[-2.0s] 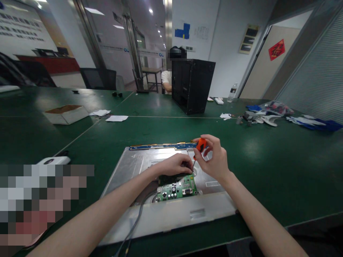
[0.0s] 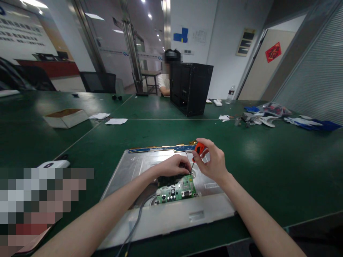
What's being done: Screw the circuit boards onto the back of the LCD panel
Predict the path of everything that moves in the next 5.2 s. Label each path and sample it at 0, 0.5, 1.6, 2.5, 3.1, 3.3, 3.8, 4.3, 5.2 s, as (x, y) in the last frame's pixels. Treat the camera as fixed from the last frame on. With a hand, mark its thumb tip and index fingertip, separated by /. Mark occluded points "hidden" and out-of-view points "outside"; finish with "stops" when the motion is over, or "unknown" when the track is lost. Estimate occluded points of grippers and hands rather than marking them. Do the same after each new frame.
orange and black screwdriver: (198, 153) (199, 153) (201, 152) (173, 167) (164, 179) (164, 179) (162, 180) (160, 182) (154, 183)
left hand: (189, 174)/(190, 174) (190, 174)/(190, 174) (188, 163)/(190, 164) (154, 205)/(157, 206) (154, 202)/(159, 207) (153, 203)/(159, 208) (154, 203)/(159, 207) (155, 201)/(160, 205) (155, 201)/(162, 204)
right hand: (195, 152)/(196, 142) (194, 152)/(196, 142) (196, 151)/(202, 139) (170, 169)/(174, 154) (162, 183)/(163, 166) (161, 183)/(162, 167) (159, 184)/(159, 168) (157, 186)/(156, 166) (154, 188)/(147, 167)

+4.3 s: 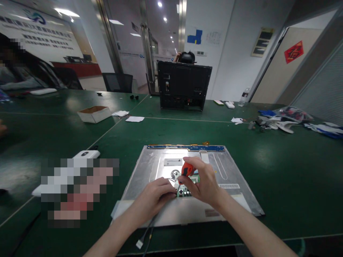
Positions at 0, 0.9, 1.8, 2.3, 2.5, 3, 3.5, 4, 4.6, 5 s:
orange and black screwdriver: (185, 174) (179, 175) (182, 174) (186, 171) (201, 158) (234, 144) (233, 147) (234, 147) (232, 147) (232, 150)
left hand: (174, 193)/(177, 197) (174, 193)/(179, 197) (173, 194)/(178, 197) (172, 195)/(177, 197) (172, 194)/(175, 196) (183, 165)/(184, 167) (179, 158)/(180, 161) (211, 182)/(212, 186) (211, 191)/(211, 194) (210, 191)/(213, 196)
right hand: (181, 178)/(183, 160) (178, 180)/(175, 160) (179, 180)/(179, 161) (183, 176)/(187, 157) (197, 161)/(206, 144) (231, 136)/(236, 134) (231, 139)/(235, 136) (232, 139)/(236, 136) (230, 140)/(233, 136) (228, 142)/(232, 137)

